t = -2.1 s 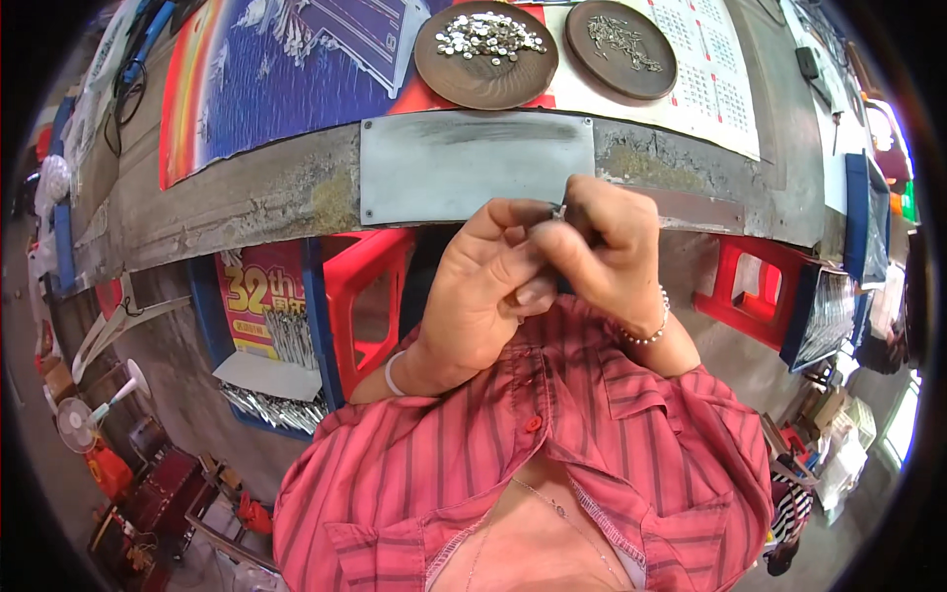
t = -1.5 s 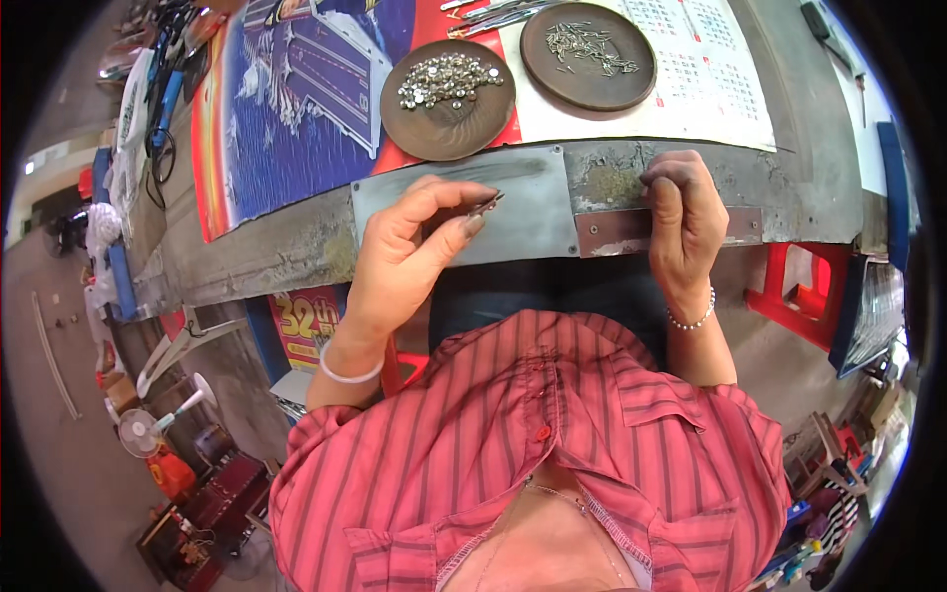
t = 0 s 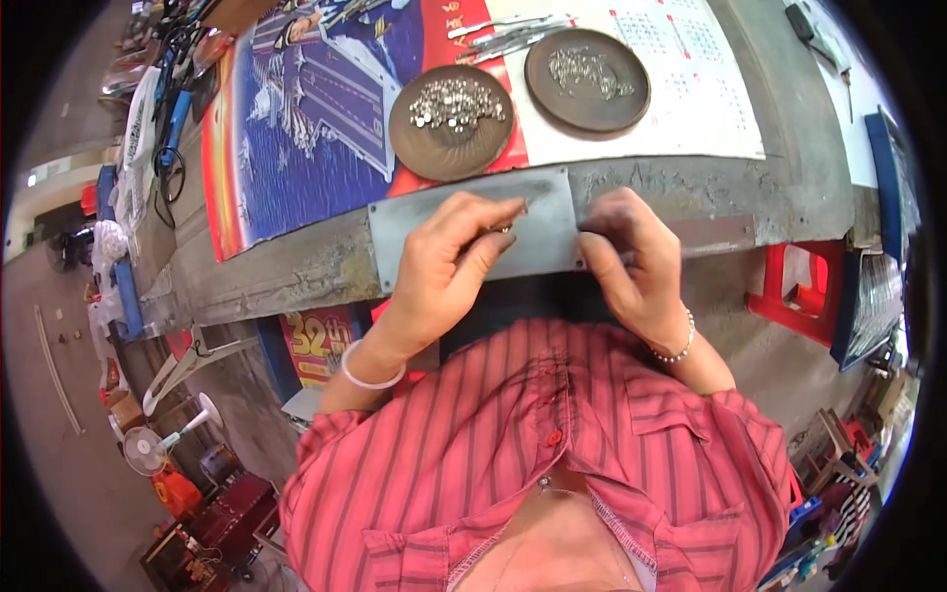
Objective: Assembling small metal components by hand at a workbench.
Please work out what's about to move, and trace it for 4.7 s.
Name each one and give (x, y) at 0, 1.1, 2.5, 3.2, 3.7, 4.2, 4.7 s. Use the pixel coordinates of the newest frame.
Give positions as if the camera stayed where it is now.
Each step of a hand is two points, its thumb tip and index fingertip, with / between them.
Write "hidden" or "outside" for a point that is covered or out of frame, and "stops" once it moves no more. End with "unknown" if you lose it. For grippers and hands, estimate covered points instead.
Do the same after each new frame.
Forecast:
slim metal compass leg: (505, 226) (530, 281) (524, 277) (530, 295) (511, 309) (337, 363) hidden
left hand: (501, 239)/(516, 202) (519, 314)/(509, 271) (515, 310)/(513, 268) (520, 337)/(516, 295) (499, 329)/(496, 289) (341, 365)/(337, 357) (317, 352)/(313, 340)
right hand: (582, 237)/(593, 229) (524, 291)/(537, 285) (533, 270)/(530, 272) (549, 279)/(540, 284) (519, 296)/(520, 284) (476, 336)/(482, 301) (594, 248)/(581, 244)

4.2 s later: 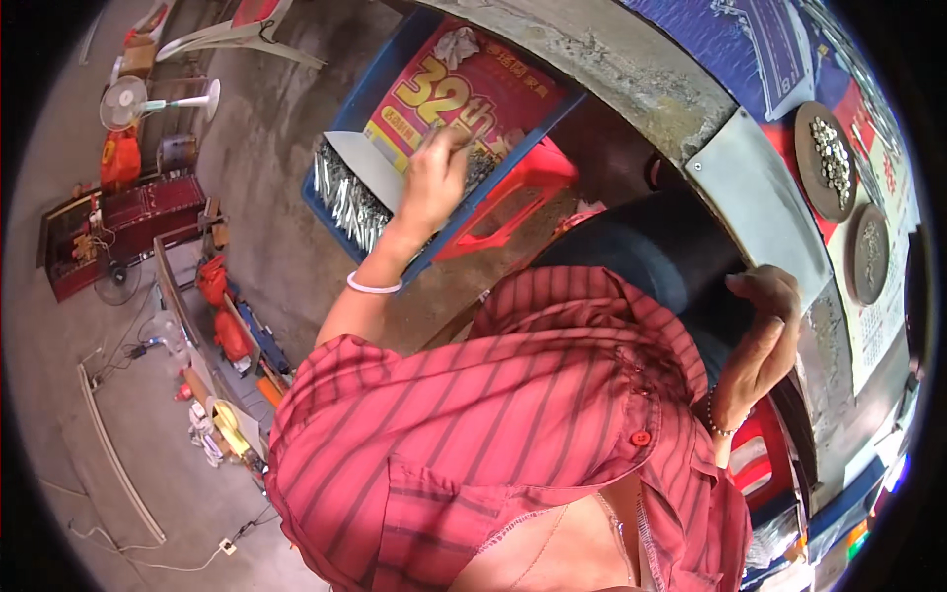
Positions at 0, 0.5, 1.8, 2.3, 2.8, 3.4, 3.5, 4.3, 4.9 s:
slim metal compass leg: hidden hidden (835, 190) (767, 284) (793, 308) (801, 311) (800, 312) (807, 347) (800, 329)
left hand: (465, 151)/(467, 140) (485, 117)/(495, 102) (835, 181)/(842, 172) (754, 300)/(774, 276) (786, 316)/(792, 305) (795, 319)/(803, 309) (796, 321)/(803, 311) (789, 321)/(815, 332) (776, 313)/(801, 311)
right hand: (779, 321)/(753, 282) (815, 339)/(811, 327) (870, 312)/(879, 309) (865, 251)/(873, 255) (870, 260)/(878, 262) (888, 253)/(883, 259) (890, 254)/(882, 261) (840, 332)/(825, 326) (815, 323)/(804, 321)

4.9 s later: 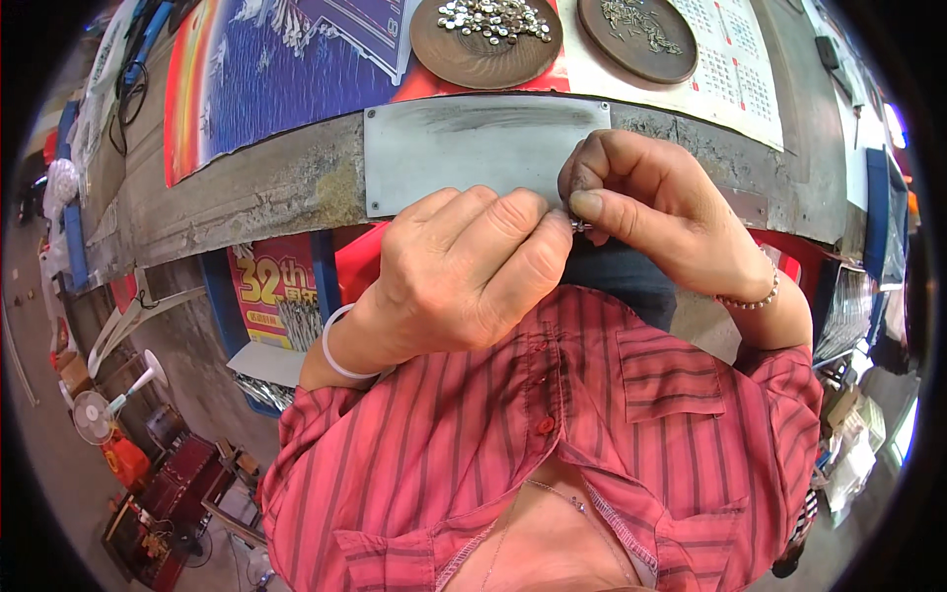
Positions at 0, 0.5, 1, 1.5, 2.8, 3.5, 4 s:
slim metal compass leg: (577, 226) (555, 208) (505, 186) (456, 167) (556, 179) (591, 210) (588, 221)
left hand: (538, 241)/(549, 218) (525, 239)/(535, 212) (490, 218)/(498, 186) (445, 178)/(447, 154) (543, 208)/(555, 159) (568, 247)/(582, 206) (576, 258)/(585, 215)
right hand: (581, 206)/(581, 209) (575, 214)/(586, 199) (541, 226)/(540, 194) (542, 53)/(526, 40) (566, 204)/(576, 184) (584, 220)/(606, 202) (616, 175)/(636, 178)

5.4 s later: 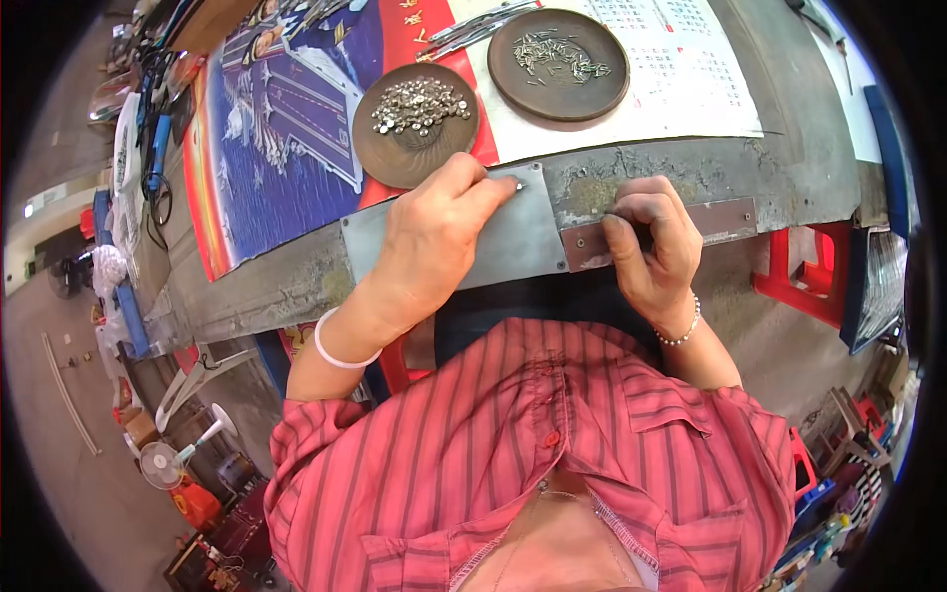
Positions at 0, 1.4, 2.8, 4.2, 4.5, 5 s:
slim metal compass leg: (516, 186) (508, 240) (522, 291) (498, 314) (328, 366) hidden
left hand: (489, 208)/(504, 190) (494, 272)/(506, 223) (513, 321)/(499, 280) (486, 341)/(470, 304) (333, 370)/(327, 364) (298, 366)/(293, 359)
right hand: (601, 216)/(621, 213) (507, 257)/(521, 240) (540, 269)/(527, 279) (523, 280)/(514, 279) (447, 353)/(472, 300) (588, 221)/(572, 208)

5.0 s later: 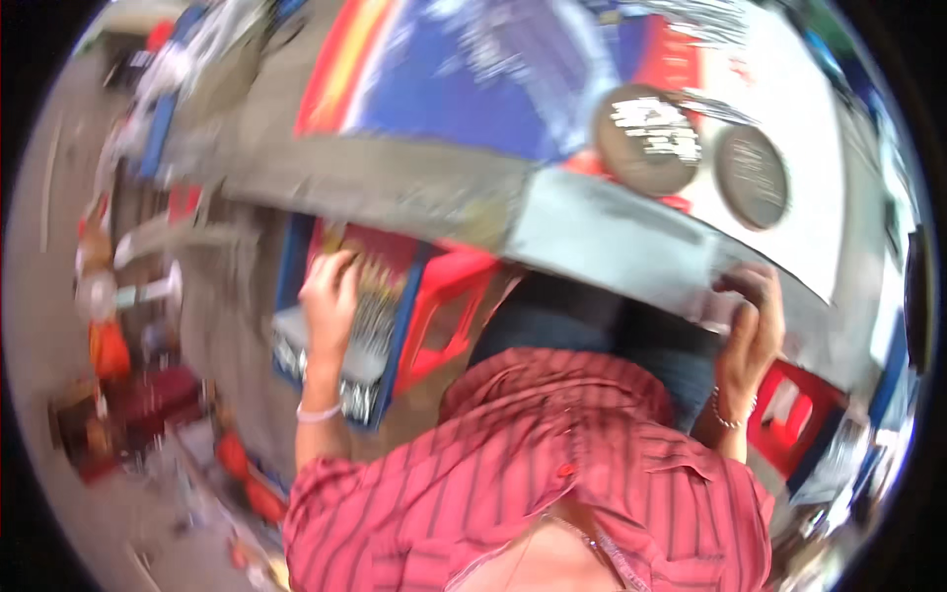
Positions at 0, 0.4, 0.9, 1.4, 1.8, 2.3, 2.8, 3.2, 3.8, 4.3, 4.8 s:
slim metal compass leg: hidden hidden hidden hidden (722, 105) (704, 48) (638, 276) (633, 308) (657, 313) (639, 393) (638, 402)
left hand: (352, 266)/(351, 256) (698, 100)/(704, 95) (723, 115)/(716, 105) (723, 116)/(728, 109) (709, 99)/(728, 101) (702, 43)/(720, 38) (618, 292)/(649, 251) (620, 327)/(642, 295) (638, 322)/(649, 313) (618, 382)/(636, 379) (623, 407)/(628, 385)
right hand: (742, 298)/(732, 283) (759, 305)/(759, 300) (739, 297)/(749, 296) (741, 291)/(748, 295) (741, 283)/(748, 288) (742, 285)/(749, 288) (768, 201)/(781, 194) (770, 186)/(779, 184) (786, 176)/(782, 164) (658, 385)/(660, 363) (646, 405)/(653, 380)

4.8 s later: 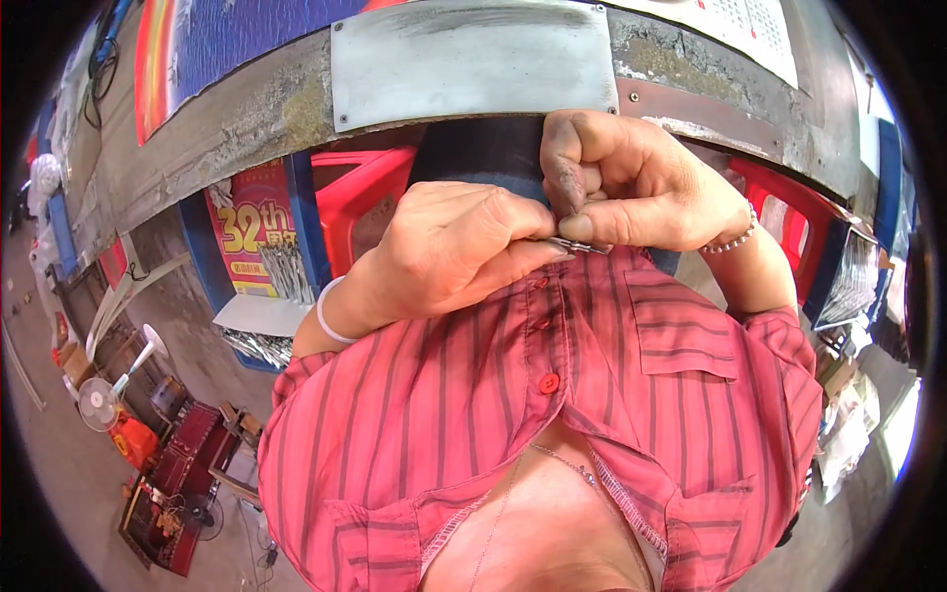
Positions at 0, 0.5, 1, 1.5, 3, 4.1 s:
slim metal compass leg: (570, 246) (492, 189) (497, 114) (478, 89) (193, 293) (463, 86)
left hand: (559, 259)/(546, 227) (513, 202)/(514, 173) (486, 133)/(476, 112) (470, 107)/(457, 83) (273, 548)/(256, 478) (453, 111)/(465, 71)
right hand: (579, 246)/(577, 207) (554, 206)/(543, 185) (528, 123)/(535, 105) (510, 104)/(512, 88) (524, 165)/(538, 138) (511, 4)/outside

